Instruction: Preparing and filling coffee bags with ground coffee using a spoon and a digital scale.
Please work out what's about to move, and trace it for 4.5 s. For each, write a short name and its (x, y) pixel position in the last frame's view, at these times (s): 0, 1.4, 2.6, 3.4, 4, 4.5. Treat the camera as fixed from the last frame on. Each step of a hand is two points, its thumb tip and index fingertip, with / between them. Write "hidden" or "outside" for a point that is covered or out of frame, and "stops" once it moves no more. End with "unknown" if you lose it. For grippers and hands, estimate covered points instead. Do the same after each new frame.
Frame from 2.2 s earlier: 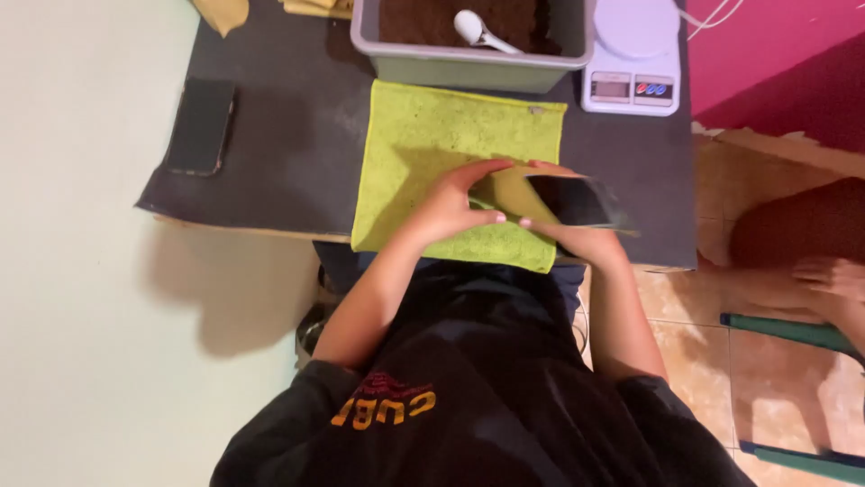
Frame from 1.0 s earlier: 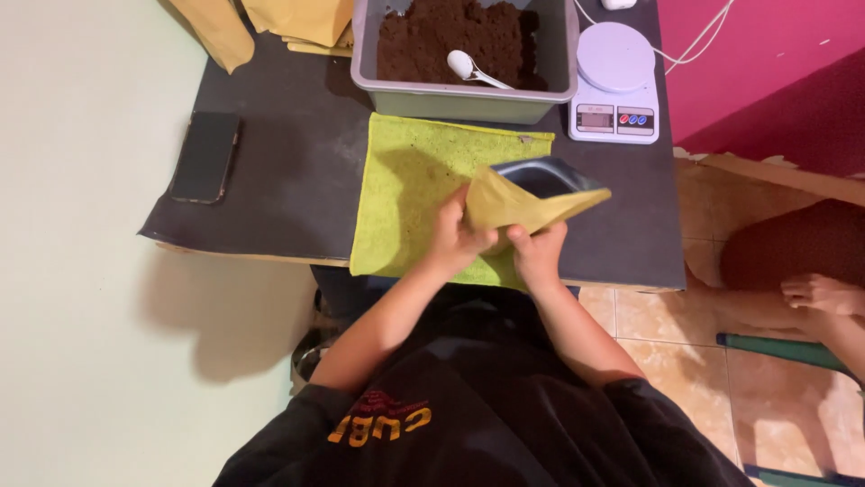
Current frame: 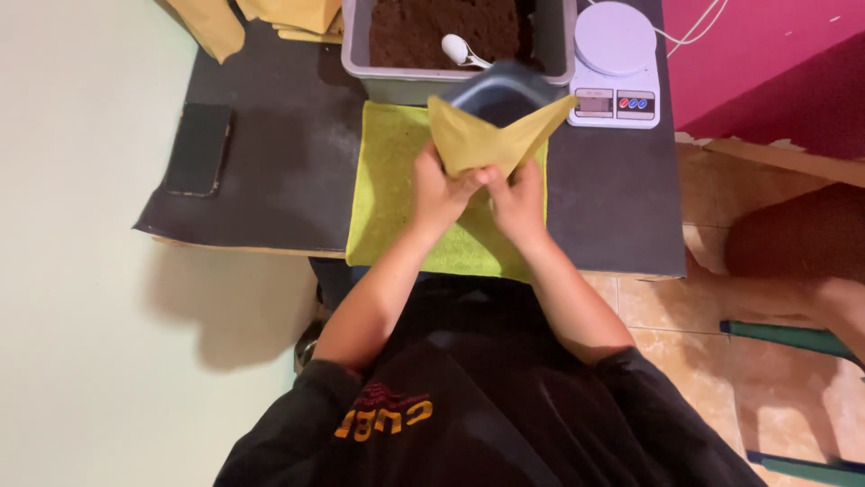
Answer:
yellow kraft stand-up pouch: (495, 129) (506, 158) (393, 130) (216, 10) (215, 21) (215, 21)
yellow kraft stand-up pouch: (291, 11) (291, 11) (291, 11) (291, 11) (291, 11) outside
left hand: (491, 177)/(465, 132) (478, 223)/(467, 156) (409, 194)/(389, 137) (281, 74)/(224, 52) (268, 37)/(229, 19) outside/(303, 5)
right hand: (483, 169)/(490, 144) (517, 215)/(533, 164) (518, 217)/(547, 159) (506, 219)/(518, 176) stops

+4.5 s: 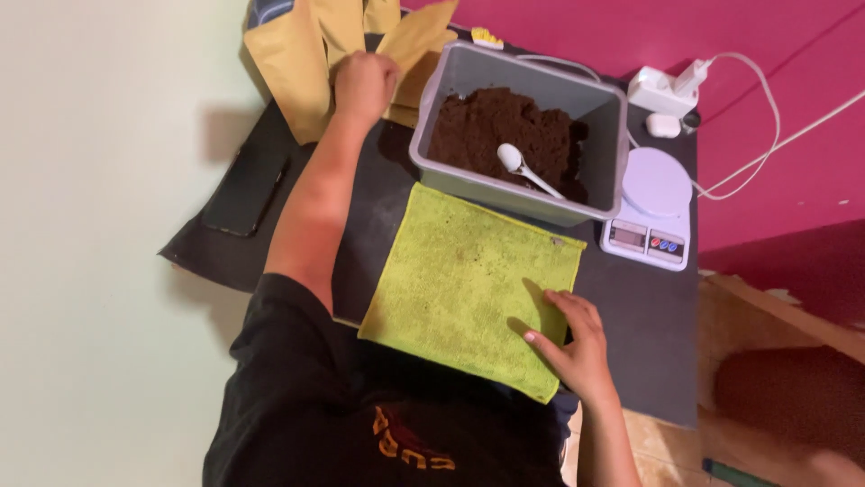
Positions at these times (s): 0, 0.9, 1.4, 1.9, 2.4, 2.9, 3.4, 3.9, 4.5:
yellow kraft stand-up pouch: (412, 41) (507, 433) (500, 429) (497, 435) (495, 444) (474, 469) outside (573, 412) (557, 352)
left hand: (375, 81)/(379, 92) (494, 370)/(490, 356) outside/(497, 325) outside/(495, 338) outside/(509, 424) outside/(524, 425) (517, 337)/(514, 350) (535, 356)/(543, 330) (468, 284)/(459, 251)
right hand: (526, 335)/(546, 293) (467, 428)/(525, 450) (441, 478)/(566, 397) (507, 479)/(514, 430) (521, 447)/(528, 440) (513, 450)/(525, 449) (548, 355)/(541, 368) (547, 335)/(538, 330) (687, 434)/(654, 356)

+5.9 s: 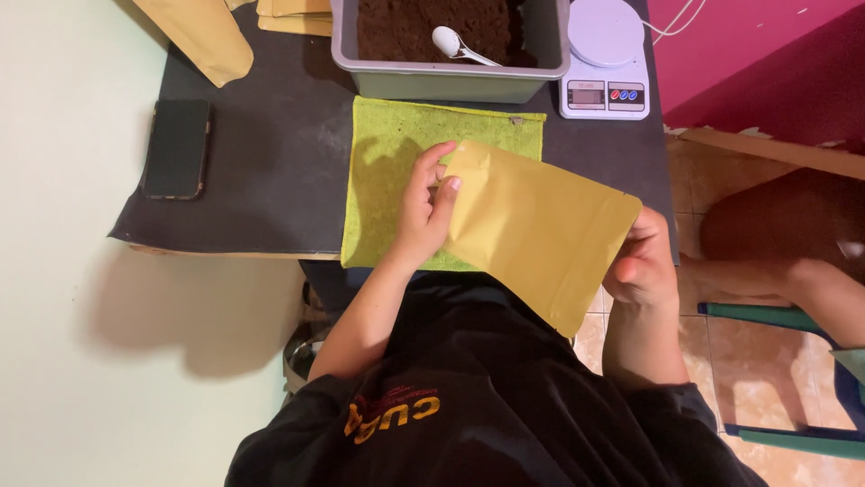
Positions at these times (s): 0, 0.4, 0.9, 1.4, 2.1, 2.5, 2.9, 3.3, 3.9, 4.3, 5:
yellow kraft stand-up pouch: (538, 233) (534, 229) (527, 223) (516, 206) (517, 197) (512, 208) (512, 192) (520, 192) (519, 186) (426, 207) (434, 212)
left hand: (447, 179)/(446, 147) (442, 177)/(440, 144) (439, 174)/(438, 142) (420, 168)/(421, 142) (432, 169)/(447, 149) (428, 171)/(435, 144) (420, 165)/(422, 140) (431, 171)/(441, 154) (471, 204)/(444, 150) (392, 258)/(422, 153) (380, 212)/(387, 143)
right hand: (621, 279)/(593, 218) (607, 267)/(595, 218) (601, 248)/(622, 213) (589, 228)/(574, 235) (577, 203)/(590, 215) (570, 277)/(574, 253) (569, 258)/(573, 255) (564, 244)/(550, 224) (558, 290)/(559, 214) (474, 307)/(471, 246) (479, 334)/(472, 239)

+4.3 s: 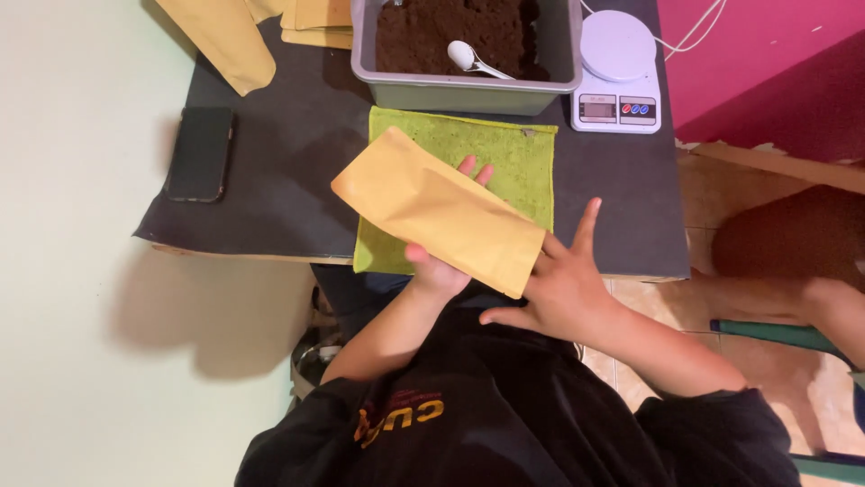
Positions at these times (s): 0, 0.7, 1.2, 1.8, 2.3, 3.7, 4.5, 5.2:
yellow kraft stand-up pouch: (441, 212) (447, 218) (453, 226) (462, 225) (419, 211) (463, 217) (490, 241) (512, 250)
left hand: (406, 260)/(437, 160) (395, 216)/(403, 150) (376, 205)/(377, 144) (361, 219)/(360, 153) (335, 201)/(376, 178) (379, 214)/(430, 179) (409, 276)/(387, 182) (429, 227)/(409, 195)
right hand: (484, 312)/(483, 251) (489, 339)/(484, 245) (487, 342)/(478, 279) (467, 318)/(492, 241) (519, 284)/(520, 259) (564, 266)/(554, 265) (556, 284)/(554, 268) (576, 289)/(576, 275)

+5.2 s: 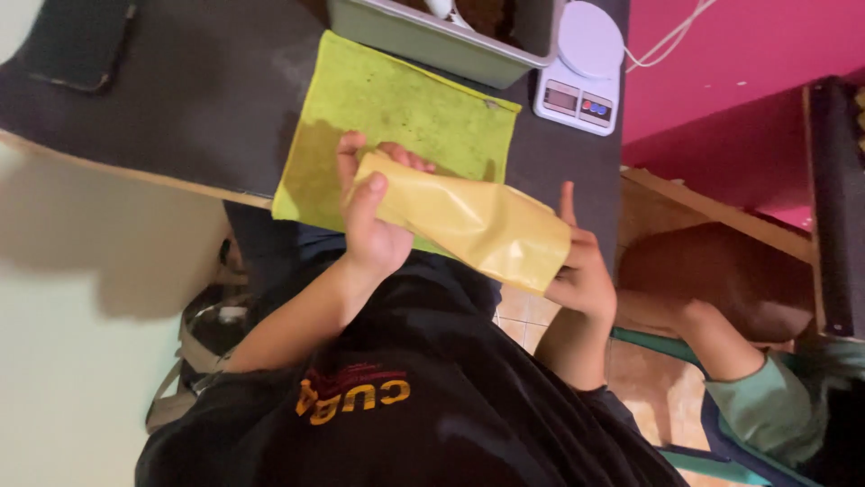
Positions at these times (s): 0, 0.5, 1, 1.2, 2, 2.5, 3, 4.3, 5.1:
yellow kraft stand-up pouch: (462, 222) (446, 222) (450, 145) (435, 150) (447, 134) (444, 135) (445, 133) (437, 148) (456, 133)
left hand: (378, 178)/(360, 137) (349, 159)/(347, 147) (382, 139)/(336, 84) (386, 150)/(360, 93) (405, 153)/(384, 106) (409, 157)/(389, 125) (411, 160)/(388, 94) (401, 169)/(380, 105) (392, 154)/(337, 70)
right hand: (518, 274)/(521, 260) (497, 272)/(500, 262) (476, 218)/(481, 197) (458, 222)/(458, 197) (470, 211)/(463, 189) (470, 212)/(460, 188) (469, 213)/(462, 184) (467, 219)/(460, 205) (477, 218)/(477, 190)

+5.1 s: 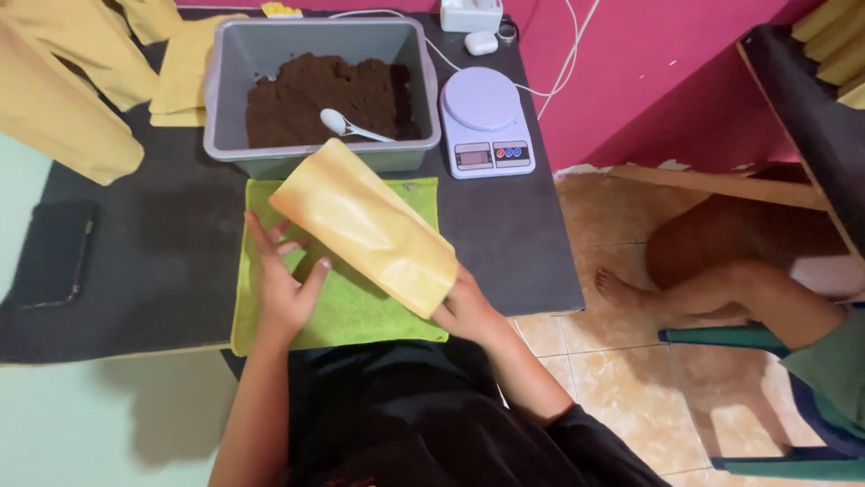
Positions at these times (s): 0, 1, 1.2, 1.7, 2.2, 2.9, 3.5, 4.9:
yellow kraft stand-up pouch: (365, 227) (368, 231) (365, 235) (360, 243) (353, 250) (350, 255) (349, 257) (335, 264)
left hand: (323, 261)/(245, 214) (328, 262)/(275, 215) (331, 264)/(296, 221) (335, 266)/(306, 227) (328, 262)/(254, 216) (320, 260)/(261, 218) (316, 261)/(269, 224) (225, 256)/(257, 254)
right hand: (412, 294)/(403, 269) (417, 279)/(404, 254) (413, 281)/(400, 251) (409, 287)/(393, 264) (403, 297)/(389, 280) (401, 300)/(388, 280) (401, 300)/(389, 276) (416, 288)/(406, 291)

